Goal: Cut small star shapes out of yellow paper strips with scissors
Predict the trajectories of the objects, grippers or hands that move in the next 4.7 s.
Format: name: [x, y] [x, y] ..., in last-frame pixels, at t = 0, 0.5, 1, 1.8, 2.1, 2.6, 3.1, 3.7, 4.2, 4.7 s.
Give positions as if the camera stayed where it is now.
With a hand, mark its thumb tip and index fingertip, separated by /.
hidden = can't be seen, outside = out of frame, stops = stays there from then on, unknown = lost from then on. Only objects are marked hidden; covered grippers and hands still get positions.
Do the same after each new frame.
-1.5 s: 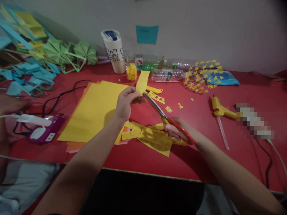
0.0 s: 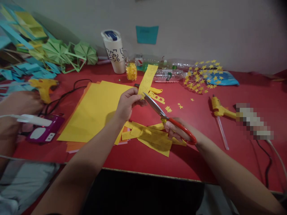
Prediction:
yellow paper strip with star outlines: [148, 81] [149, 83] [149, 85] [149, 86] [150, 86] [154, 89] stops

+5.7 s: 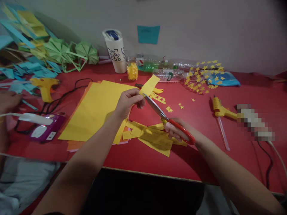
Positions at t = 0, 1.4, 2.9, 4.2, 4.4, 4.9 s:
yellow paper strip with star outlines: [150, 85] [149, 85] [162, 86] [153, 105] stops
left hand: [144, 98]/[141, 101] [146, 99]/[143, 103] [144, 94]/[140, 97] stops
right hand: [162, 123]/[167, 131] [159, 122]/[167, 132] [157, 123]/[167, 130] stops

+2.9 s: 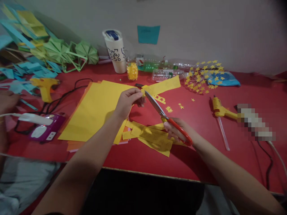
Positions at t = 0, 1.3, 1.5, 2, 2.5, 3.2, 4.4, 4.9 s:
yellow paper strip with star outlines: [162, 86] [153, 105] [153, 105] [154, 106] [155, 106] [151, 106] [155, 105] [159, 95]

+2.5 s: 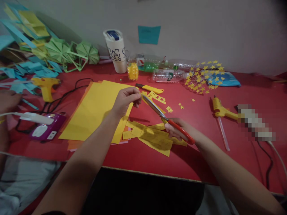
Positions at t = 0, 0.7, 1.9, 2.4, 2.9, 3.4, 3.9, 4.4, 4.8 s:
yellow paper strip with star outlines: [155, 106] [151, 105] [155, 105] [159, 95] [163, 99] [161, 99] [156, 98] [159, 94] [159, 94]
left hand: [141, 96]/[139, 98] [141, 96]/[139, 99] [142, 97]/[140, 99] [144, 96]/[140, 99] [145, 98]/[141, 101] [145, 100]/[140, 103] [145, 99]/[141, 103] stops

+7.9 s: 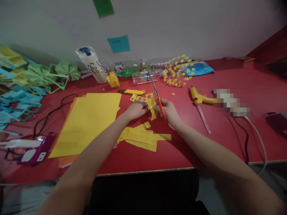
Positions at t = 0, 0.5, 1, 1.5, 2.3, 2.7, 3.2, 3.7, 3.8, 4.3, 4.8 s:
red-handled scissors: [158, 97] [158, 98] [152, 105] [153, 107] [154, 106] [153, 105] [150, 110] [151, 113] [151, 113] [149, 110] [149, 111]
yellow paper strip with star outlines: [152, 106] [150, 109] [142, 121] [142, 114] [141, 111] [129, 104] [123, 93] [127, 97] [128, 97] stops
left hand: [148, 108]/[148, 111] [149, 107]/[146, 110] [145, 115]/[143, 116] [146, 116]/[143, 117] [144, 113]/[141, 118] [131, 104]/[129, 109] [125, 93]/[125, 98] [129, 98]/[129, 103] [130, 99]/[130, 103] stops
right hand: [152, 106]/[156, 105] [149, 106]/[155, 108] [143, 112]/[150, 114] [142, 113]/[151, 116] [142, 111]/[150, 115] [143, 110]/[150, 112] [143, 119]/[155, 120] [143, 121]/[156, 122] [143, 120]/[156, 122] [142, 115]/[156, 121] [142, 116]/[156, 121]

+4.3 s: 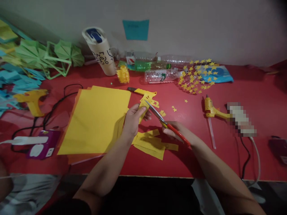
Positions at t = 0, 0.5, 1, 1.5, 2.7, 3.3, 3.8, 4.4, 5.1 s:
yellow paper strip with star outlines: [144, 106] [143, 106] [143, 106] [143, 105] [143, 106] [142, 106] [142, 106] [143, 107] [142, 115]
left hand: [146, 107]/[146, 110] [146, 106]/[146, 109] [147, 106]/[146, 109] [146, 107]/[146, 110] [146, 107]/[147, 110] [147, 107]/[147, 110] [146, 108]/[146, 111] [147, 108]/[146, 111] [147, 107]/[142, 114]

